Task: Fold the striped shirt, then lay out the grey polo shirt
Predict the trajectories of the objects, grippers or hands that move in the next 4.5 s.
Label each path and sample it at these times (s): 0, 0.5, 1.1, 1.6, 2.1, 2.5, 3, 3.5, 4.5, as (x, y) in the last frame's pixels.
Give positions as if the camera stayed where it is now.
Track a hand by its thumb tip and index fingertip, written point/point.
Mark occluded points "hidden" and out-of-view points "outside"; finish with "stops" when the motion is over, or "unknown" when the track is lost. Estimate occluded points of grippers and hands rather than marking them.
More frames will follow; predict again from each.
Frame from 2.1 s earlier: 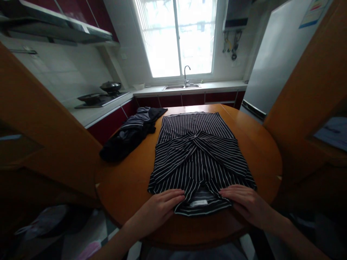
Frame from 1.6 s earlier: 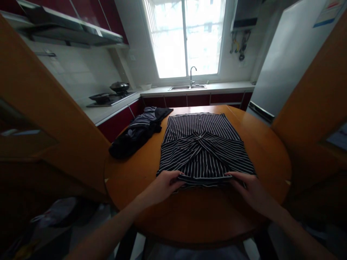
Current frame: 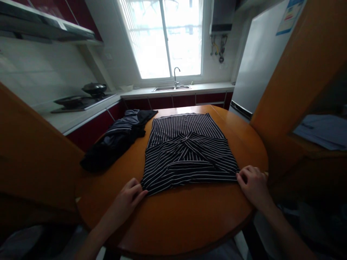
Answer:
left hand: (148, 190)/(140, 198) (184, 175)/(186, 160) (181, 187)/(184, 167) (181, 186)/(183, 166) (165, 197)/(172, 175) (149, 201)/(159, 181) (151, 210)/(162, 189) (145, 200)/(159, 189) (147, 192)/(161, 187)
right hand: (239, 173)/(241, 178) (196, 169)/(194, 157) (196, 179)/(194, 162) (196, 179)/(194, 162) (209, 182)/(205, 164) (227, 185)/(220, 167) (226, 194)/(216, 178) (239, 184)/(229, 181) (241, 176)/(227, 174)

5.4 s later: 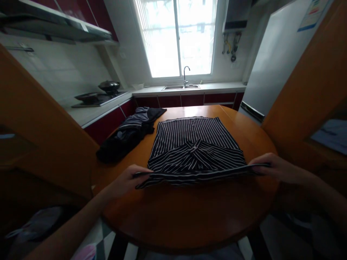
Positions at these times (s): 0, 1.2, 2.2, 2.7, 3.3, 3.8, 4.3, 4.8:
black and white striped shirt: (195, 150) (192, 142) stops
left hand: (150, 177)/(155, 177) (164, 138)/(163, 139) (152, 165)/(151, 166) (148, 167)/(150, 168) (138, 161)/(140, 162) (144, 163)/(144, 165) (137, 162)/(139, 163) (168, 138)/(170, 135)
right hand: (251, 170)/(249, 174) (218, 132)/(218, 132) (220, 144)/(222, 147) (208, 149)/(211, 154) (207, 150)/(211, 154) (208, 150)/(210, 153) (208, 150)/(210, 153) (201, 136)/(198, 133)

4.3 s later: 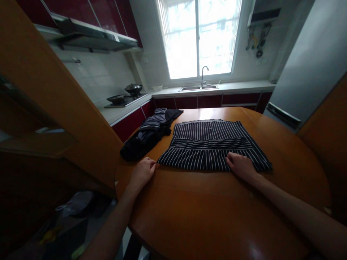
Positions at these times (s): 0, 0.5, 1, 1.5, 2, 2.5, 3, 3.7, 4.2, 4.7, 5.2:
left hand: (155, 163)/(156, 164) (184, 141)/(187, 138) (178, 136)/(177, 138) (186, 136)/(186, 131) (203, 149)/(204, 142) (169, 150)/(168, 152) (169, 154)/(166, 157) (184, 157)/(184, 149) (180, 161)/(182, 150) (165, 162)/(175, 156) (160, 162)/(168, 156)
right hand: (227, 158)/(230, 162) (220, 142)/(216, 138) (239, 137)/(238, 138) (223, 135)/(224, 131) (231, 140)/(233, 136) (247, 146)/(251, 149) (252, 146)/(254, 148) (231, 151)/(231, 143) (266, 143)/(266, 138) (265, 164)/(252, 159) (279, 169)/(268, 162)

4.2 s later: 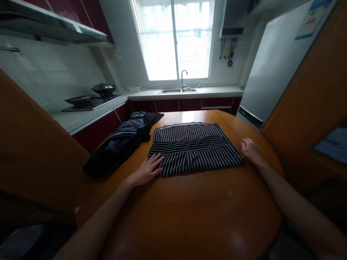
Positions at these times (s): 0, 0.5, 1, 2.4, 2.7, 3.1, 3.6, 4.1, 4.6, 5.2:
left hand: (162, 169)/(163, 157) (145, 173)/(156, 164) (138, 175)/(147, 167) (154, 140)/(151, 142) (152, 139)/(151, 140) (146, 142)/(146, 141) (155, 169)/(153, 170) (148, 168)/(147, 170) (140, 172)/(139, 175) (146, 143)/(147, 148)
right hand: (240, 143)/(240, 139) (241, 162)/(229, 159) (252, 166)/(242, 161) (225, 130)/(226, 132) (222, 131)/(222, 132) (215, 133)/(216, 129) (204, 150)/(204, 145) stops

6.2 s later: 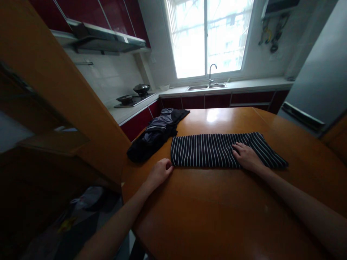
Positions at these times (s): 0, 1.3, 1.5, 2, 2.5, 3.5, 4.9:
black and white striped shirt: (221, 151) (219, 151) (220, 150) (216, 149) (215, 150) (217, 150) (222, 170)
left hand: (171, 167)/(171, 168) (167, 165)/(166, 167) (168, 159)/(166, 161) (210, 142)/(209, 136) (178, 139)/(177, 136) (173, 159)/(185, 156) unknown
right hand: (233, 151)/(232, 145) (233, 150)/(232, 145) (234, 149)/(233, 144) (222, 143)/(223, 137) (254, 137)/(257, 132) (271, 161)/(258, 156) (276, 157)/(275, 154)

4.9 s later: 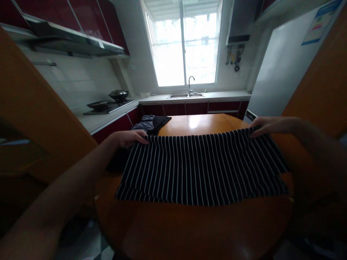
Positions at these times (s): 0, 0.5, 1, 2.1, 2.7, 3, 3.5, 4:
black and white striped shirt: (201, 168) (194, 163) (196, 165) (191, 162) stops
right hand: (238, 151)/(238, 150) (225, 147)/(229, 146) (196, 155)/(195, 146) (223, 148)/(227, 143) (229, 144)/(235, 138) (219, 146)/(220, 138) (221, 148)/(224, 143) (223, 148)/(226, 143)

